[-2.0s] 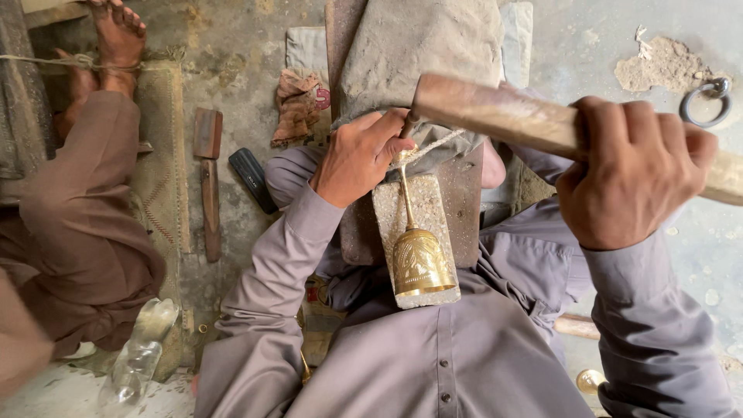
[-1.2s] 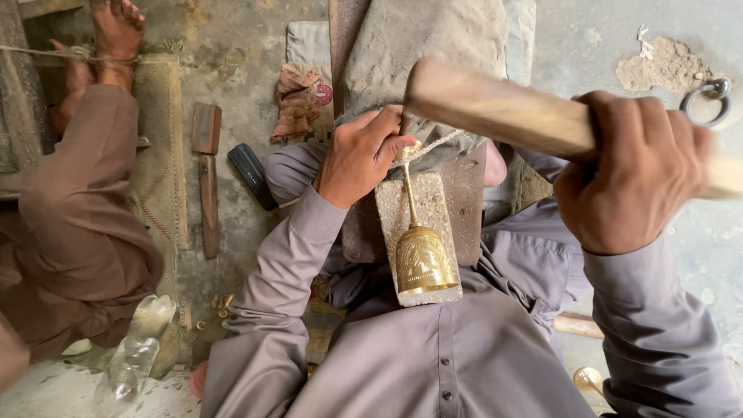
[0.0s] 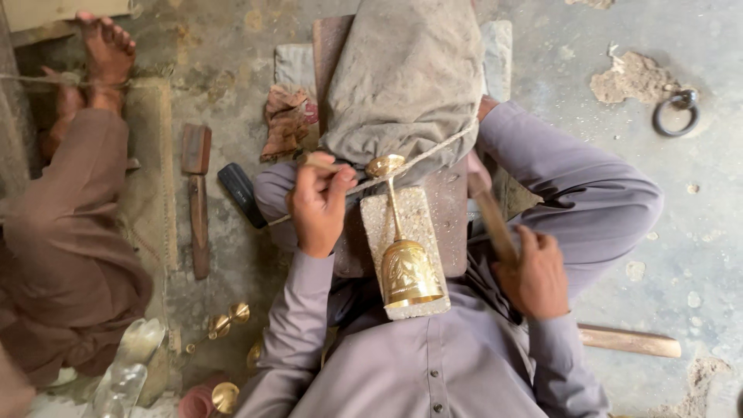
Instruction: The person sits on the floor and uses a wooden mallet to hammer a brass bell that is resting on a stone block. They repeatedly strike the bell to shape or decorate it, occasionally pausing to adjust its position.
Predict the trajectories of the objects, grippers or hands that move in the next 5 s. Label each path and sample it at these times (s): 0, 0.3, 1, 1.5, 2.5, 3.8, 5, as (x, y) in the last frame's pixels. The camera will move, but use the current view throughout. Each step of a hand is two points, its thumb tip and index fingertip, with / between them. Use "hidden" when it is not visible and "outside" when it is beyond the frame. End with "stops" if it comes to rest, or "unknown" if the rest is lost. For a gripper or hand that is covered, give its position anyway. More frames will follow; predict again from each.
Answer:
wooden mallet stick: (502, 238) (508, 252) (495, 244) (559, 134) (517, 167) (530, 138) (529, 172)
small metal chisel: (325, 166) (295, 176) (339, 151) (387, 142) (405, 142) (397, 134) (410, 143)
left hand: (347, 169)/(336, 163) (318, 175)/(302, 172) (362, 157)/(350, 142) (398, 154)/(387, 129) (412, 152)/(412, 125) (404, 149)/(396, 117) (403, 157)/(424, 130)
right hand: (498, 261)/(519, 218) (431, 300)/(429, 241) (479, 262)/(514, 241) (524, 209)/(570, 159) (533, 184)/(546, 169) (534, 141)/(545, 133) (534, 180)/(548, 162)

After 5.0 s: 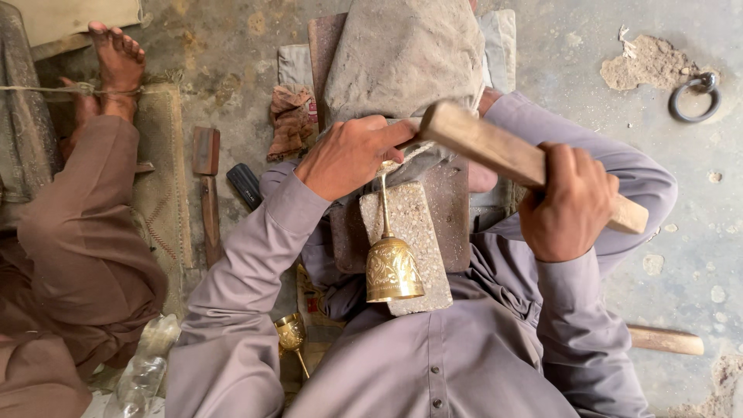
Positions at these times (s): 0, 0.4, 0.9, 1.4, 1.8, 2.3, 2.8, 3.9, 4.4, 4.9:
wooden mallet stick: (529, 165) (538, 150) (589, 118) (547, 113) (547, 135) (541, 135) (513, 197) (590, 113) (551, 112) (574, 90)
small metal chisel: (409, 138) (407, 132) (405, 133) (399, 133) (396, 134) (396, 132) (377, 133) (383, 133) stops
left hand: (402, 152)/(422, 125) (401, 149)/(407, 123) (403, 150)/(403, 120) (403, 151)/(394, 122) (399, 150)/(394, 123) (403, 150)/(394, 123) (395, 137)/(390, 119) (397, 146)/(382, 126) (397, 144)/(385, 125) (396, 143)/(384, 119)
right hand: (536, 174)/(549, 154) (534, 166)/(539, 137) (527, 155)/(556, 129) (526, 160)/(536, 126) (558, 146)/(551, 114) (550, 145)/(551, 118) (519, 216)/(520, 188) (520, 177)/(568, 124) (549, 141)/(549, 107) (538, 134)/(545, 108)

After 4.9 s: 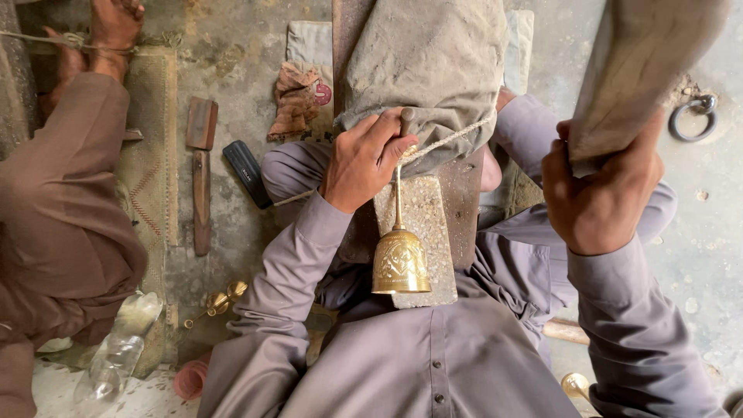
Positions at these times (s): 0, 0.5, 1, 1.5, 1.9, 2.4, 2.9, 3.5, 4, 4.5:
wooden mallet stick: (615, 104) (556, 146) (567, 160) (568, 133) (594, 104) (614, 93) (585, 99) (567, 164) (508, 238) (508, 238)
small metal chisel: (406, 122) (408, 119) (431, 132) (409, 124) (412, 124) (414, 129) (408, 128) (407, 133) (351, 156) (357, 155)
left hand: (415, 138)/(403, 111) (418, 137)/(411, 105) (429, 147)/(436, 121) (419, 143)/(414, 113) (416, 143)/(409, 114) (415, 146)/(410, 118) (414, 148)/(405, 118) (415, 150)/(409, 127) (372, 163)/(361, 155) (380, 165)/(367, 152)
right hand: (570, 145)/(583, 119) (555, 175)/(583, 157) (582, 179)/(599, 144) (597, 152)/(589, 129) (569, 136)/(581, 119) (576, 157)/(590, 124) (584, 133)/(584, 131) (573, 172)/(574, 150) (497, 240)/(530, 203) (415, 306)/(431, 258)

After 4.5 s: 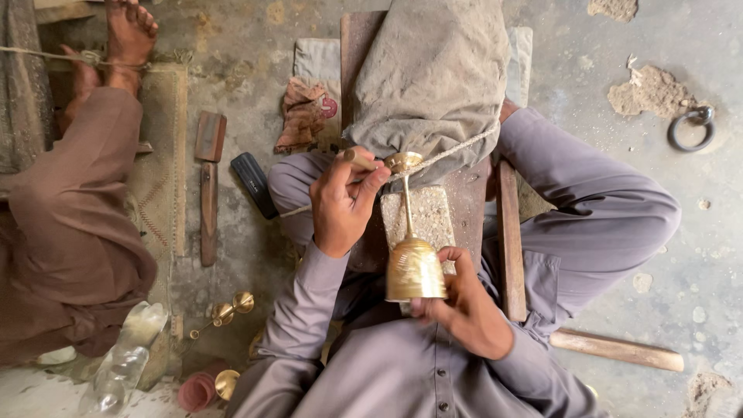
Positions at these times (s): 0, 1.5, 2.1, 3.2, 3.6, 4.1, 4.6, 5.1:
wooden mallet stick: (511, 242) (526, 168) (546, 178) (547, 173) (578, 161) (559, 165) (551, 171) (576, 159)
small metal chisel: (362, 161) (447, 142) (434, 129) (447, 139) (450, 134) (444, 136) stops
left hand: (384, 170)/(371, 158) (446, 161)/(451, 129) (445, 152)/(447, 116) (439, 158)/(447, 131) (438, 155)/(442, 126) (436, 157)/(439, 131) stops
right hand: (421, 308)/(435, 261) (533, 194)/(553, 184) (525, 203)/(549, 197) (547, 192)/(561, 180) (554, 190)/(565, 173) (554, 190)/(569, 169) (560, 186)/(575, 167) (561, 188)/(574, 176)

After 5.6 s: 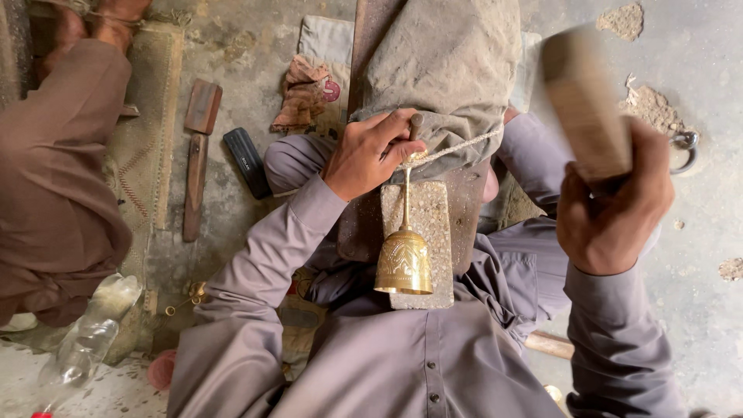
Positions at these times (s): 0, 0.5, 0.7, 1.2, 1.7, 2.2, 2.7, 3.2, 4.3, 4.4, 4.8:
wooden mallet stick: (598, 134) (564, 140) (567, 151) (574, 145) (581, 151) (584, 133) (583, 125) (567, 140) (504, 236) (545, 211) (617, 169)
small metal chisel: (413, 128) (417, 125) (418, 125) (431, 131) (421, 135) (414, 136) (411, 132) (408, 138) (398, 116) (423, 125) (445, 132)
left hand: (422, 148)/(414, 113) (425, 146)/(418, 111) (424, 146)/(419, 110) (434, 150)/(441, 116) (427, 150)/(430, 120) (424, 149)/(418, 122) (422, 148)/(414, 130) (419, 149)/(406, 131) (419, 132)/(412, 105) (437, 140)/(436, 113) (448, 148)/(449, 119)
right hand: (576, 169)/(617, 128) (578, 152)/(588, 130) (576, 141)/(578, 143) (578, 158)/(594, 142) (576, 149)/(580, 127) (577, 129)/(583, 108) (544, 119)/(568, 95) (552, 138)/(563, 125) (472, 273)/(489, 233) (504, 248)/(542, 191) (568, 192)/(598, 169)

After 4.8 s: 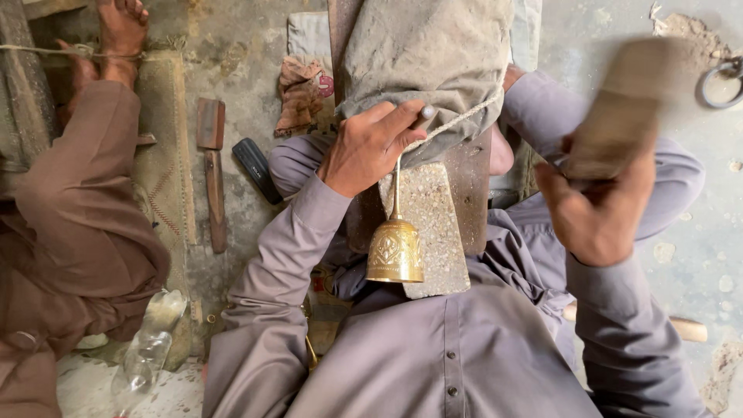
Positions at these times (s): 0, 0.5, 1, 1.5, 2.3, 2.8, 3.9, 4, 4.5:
wooden mallet stick: (609, 134) (597, 117) (569, 136) (579, 149) (594, 136) (615, 122) (571, 112) (571, 113) (548, 108)
small metal chisel: (420, 118) (423, 117) (425, 115) (445, 127) (432, 122) (429, 122) (380, 118) (383, 126) (375, 137)
left hand: (426, 135)/(423, 105) (428, 134)/(425, 102) (432, 135)/(429, 102) (434, 144)/(444, 118) (428, 138)/(437, 108) (428, 139)/(428, 110) (402, 133)/(385, 118) (401, 138)/(385, 120) (400, 140)/(387, 121)
right hand: (559, 166)/(588, 136) (569, 153)/(584, 120) (578, 176)/(589, 135) (565, 175)/(584, 142) (589, 161)/(602, 122) (582, 149)/(602, 120) (592, 140)/(587, 110) (578, 129)/(576, 103) (527, 102)/(541, 99)

